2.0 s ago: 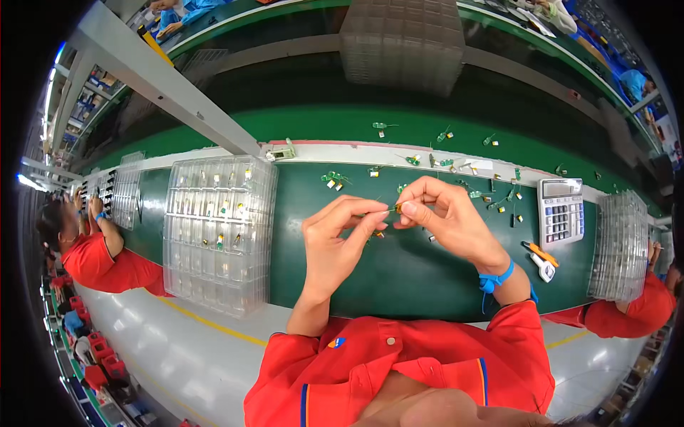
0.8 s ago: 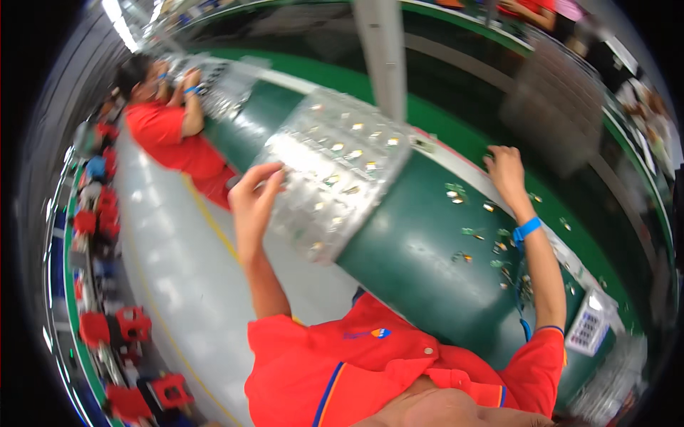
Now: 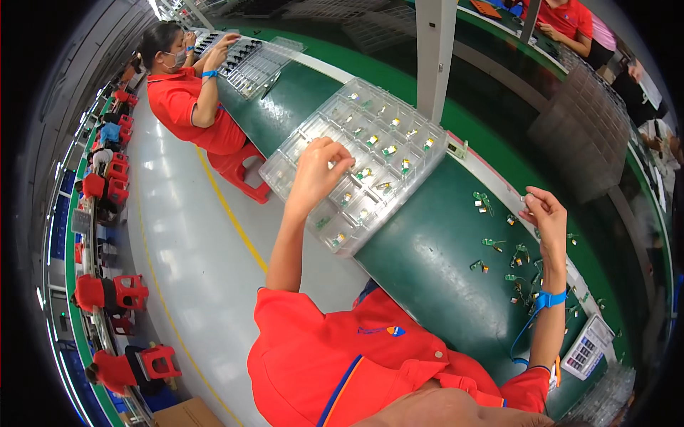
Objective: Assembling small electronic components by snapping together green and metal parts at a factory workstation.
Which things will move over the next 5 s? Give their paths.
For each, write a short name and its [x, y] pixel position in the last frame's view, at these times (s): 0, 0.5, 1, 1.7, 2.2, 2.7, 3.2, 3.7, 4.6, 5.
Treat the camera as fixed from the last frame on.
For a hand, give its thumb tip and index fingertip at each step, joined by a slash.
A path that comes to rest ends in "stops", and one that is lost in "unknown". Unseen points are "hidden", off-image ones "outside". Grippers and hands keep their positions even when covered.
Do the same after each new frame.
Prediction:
small green circuit board with battery: [352, 162] [335, 151] stops
small green circuit board with battery: [528, 203] [500, 234] [504, 244] [499, 244] [497, 243] [498, 243] [497, 245] [503, 243] [504, 249] [505, 255]
left hand: [348, 162]/[344, 160] [473, 250]/[481, 230] [489, 244]/[499, 236] [484, 243]/[494, 235] [486, 241]/[494, 236] [489, 239]/[496, 233] [487, 240]/[491, 237] [493, 238]/[498, 233] [490, 247]/[496, 238] [489, 250]/[493, 240]
right hand: [530, 197]/[527, 190] [488, 244]/[505, 232] [518, 244]/[519, 238] [502, 258]/[511, 247] [497, 263]/[505, 250] [496, 260]/[506, 252] [500, 257]/[507, 255] [503, 252]/[508, 250] [500, 263]/[502, 259] [503, 266]/[513, 252]

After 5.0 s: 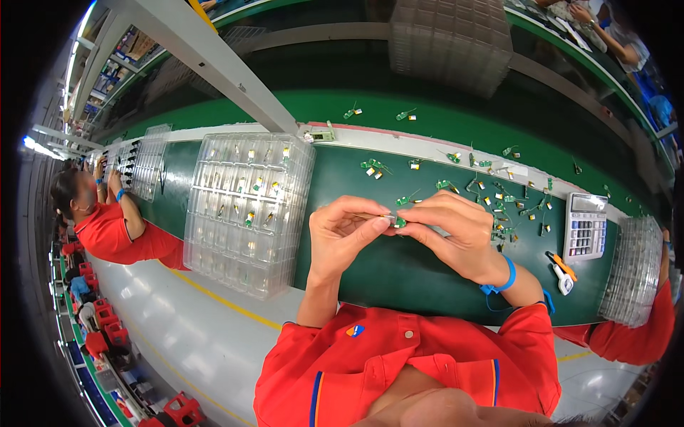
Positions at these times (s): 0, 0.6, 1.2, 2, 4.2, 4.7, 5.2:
small green circuit board with battery: [395, 222] [396, 222] [396, 218] [398, 224] hidden hidden [202, 214]
small green circuit board with battery: [353, 112] [353, 112] [353, 112] [353, 112] hidden hidden [342, 217]
small green circuit board with battery: [405, 115] [405, 115] [405, 115] [405, 115] [327, 146] [380, 197] [361, 194]
left hand: [382, 222]/[379, 211] [384, 222]/[384, 216] [387, 224]/[383, 215] [390, 228]/[388, 223] [277, 106]/[281, 105] [218, 113]/[214, 106] [338, 220]/[335, 216]
right hand: [407, 228]/[406, 212] [407, 228]/[406, 212] [409, 225]/[405, 210] [408, 228]/[402, 215] [350, 132]/[352, 130] [386, 207]/[378, 201] [381, 195]/[373, 188]

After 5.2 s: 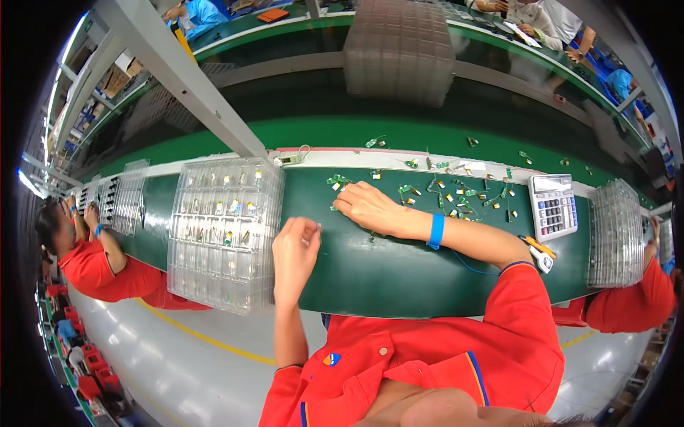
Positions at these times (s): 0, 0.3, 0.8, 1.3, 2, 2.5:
small green circuit board with battery: [318, 227] [321, 199] hidden hidden hidden hidden
small green circuit board with battery: [375, 142] [372, 124] [368, 157] [396, 171] [393, 175] [325, 170]
left hand: [316, 233]/[313, 229] [310, 200]/[310, 198] [347, 173]/[351, 160] [369, 177]/[373, 158] [383, 165]/[390, 162] [317, 167]/[323, 158]
right hand: [354, 207]/[345, 202] [364, 142]/[365, 141] [371, 158]/[370, 160] [391, 176]/[391, 184] [516, 297]/[501, 283] [530, 360]/[523, 339]

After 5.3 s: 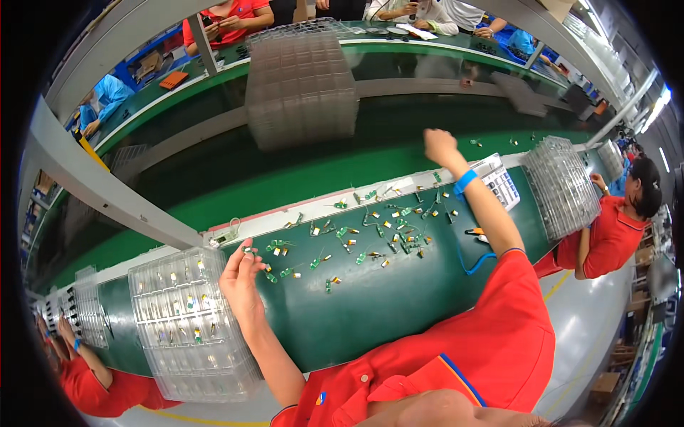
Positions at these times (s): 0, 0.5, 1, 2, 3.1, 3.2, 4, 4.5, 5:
small green circuit board with battery: [251, 252] [257, 245] [289, 248] [332, 278] [311, 262] [313, 261] [317, 267] stops
small green circuit board with battery: [430, 149] [372, 161] hidden hidden hidden hidden hidden hidden hidden
left hand: [249, 253]/[247, 241] [256, 252]/[255, 241] [283, 253]/[284, 242] [327, 281]/[333, 272] [306, 268]/[305, 252] [308, 267]/[307, 251] [317, 273]/[311, 257] stops
right hand: [425, 148]/[425, 143] [387, 165]/[388, 162] [317, 239]/[310, 228] [337, 272]/[326, 266] [445, 286]/[321, 393] [437, 323]/[324, 377] [332, 268]/[325, 256] [340, 273]/[320, 264] [328, 277]/[322, 266]

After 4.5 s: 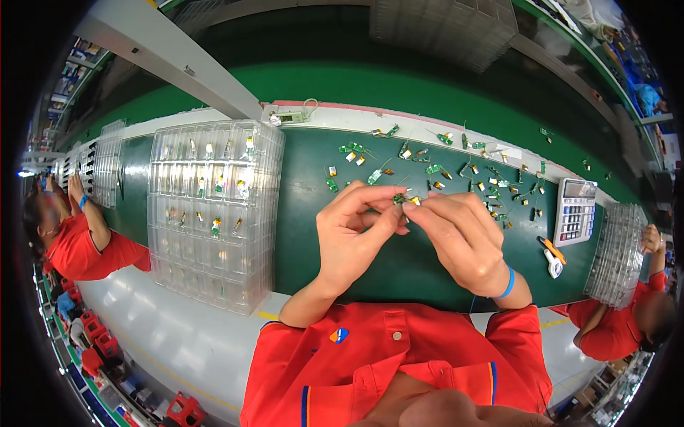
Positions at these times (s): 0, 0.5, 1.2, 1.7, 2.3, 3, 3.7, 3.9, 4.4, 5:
small green circuit board with battery: [405, 200] [403, 205] [405, 208] [408, 207] [404, 208] [407, 221] [409, 226] [410, 229] [415, 236] [412, 235]
left hand: [393, 208]/[399, 190] [397, 212]/[402, 191] [393, 208]/[402, 193] [395, 207]/[403, 194] [399, 216]/[401, 197] [394, 222]/[390, 209] [390, 224]/[393, 214] [393, 225]/[394, 217] [399, 235]/[398, 228] [406, 238]/[411, 240]
right hand: [425, 224]/[416, 207] [413, 224]/[419, 212] [421, 223]/[422, 215] [420, 214]/[428, 209] [416, 215]/[419, 206] [411, 230]/[426, 216] [411, 238]/[424, 219] [414, 238]/[425, 221] [419, 243]/[427, 228] [420, 246]/[428, 232]

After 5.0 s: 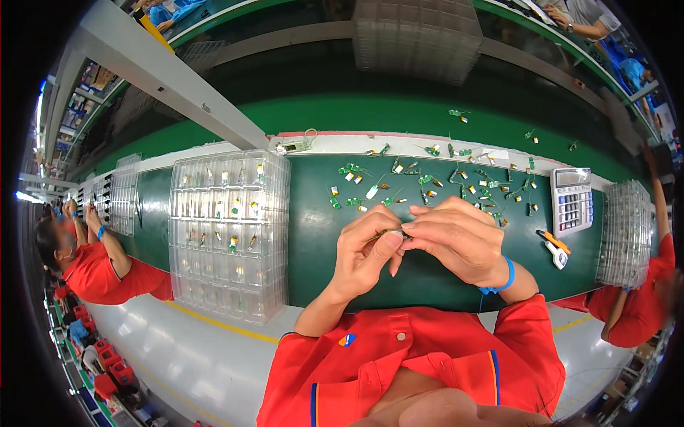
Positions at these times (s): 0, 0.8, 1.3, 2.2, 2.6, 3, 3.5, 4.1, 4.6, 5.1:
small green circuit board with battery: [402, 233] [396, 230] [401, 231] [253, 247] [175, 242] [173, 233] hidden hidden hidden hidden
small green circuit board with battery: [457, 115] [457, 115] [457, 115] [457, 115] [457, 115] [401, 107] [303, 183] [298, 193] [302, 190] [308, 193]
left hand: [396, 235]/[403, 239] [392, 229]/[398, 241] [387, 221]/[398, 233] [247, 259]/[245, 252] [177, 244]/[176, 244] [175, 227]/[172, 227] [312, 190]/[301, 175] [316, 189]/[316, 179] [322, 192]/[316, 179] [320, 192]/[319, 185]
right hand: [410, 242]/[413, 226] [408, 240]/[412, 224] [404, 242]/[410, 226] [256, 253]/[249, 240] [222, 240]/[217, 227] [405, 108]/[417, 105] [336, 158]/[331, 154] [339, 189]/[325, 180] [337, 194]/[330, 185] [349, 201]/[332, 190]

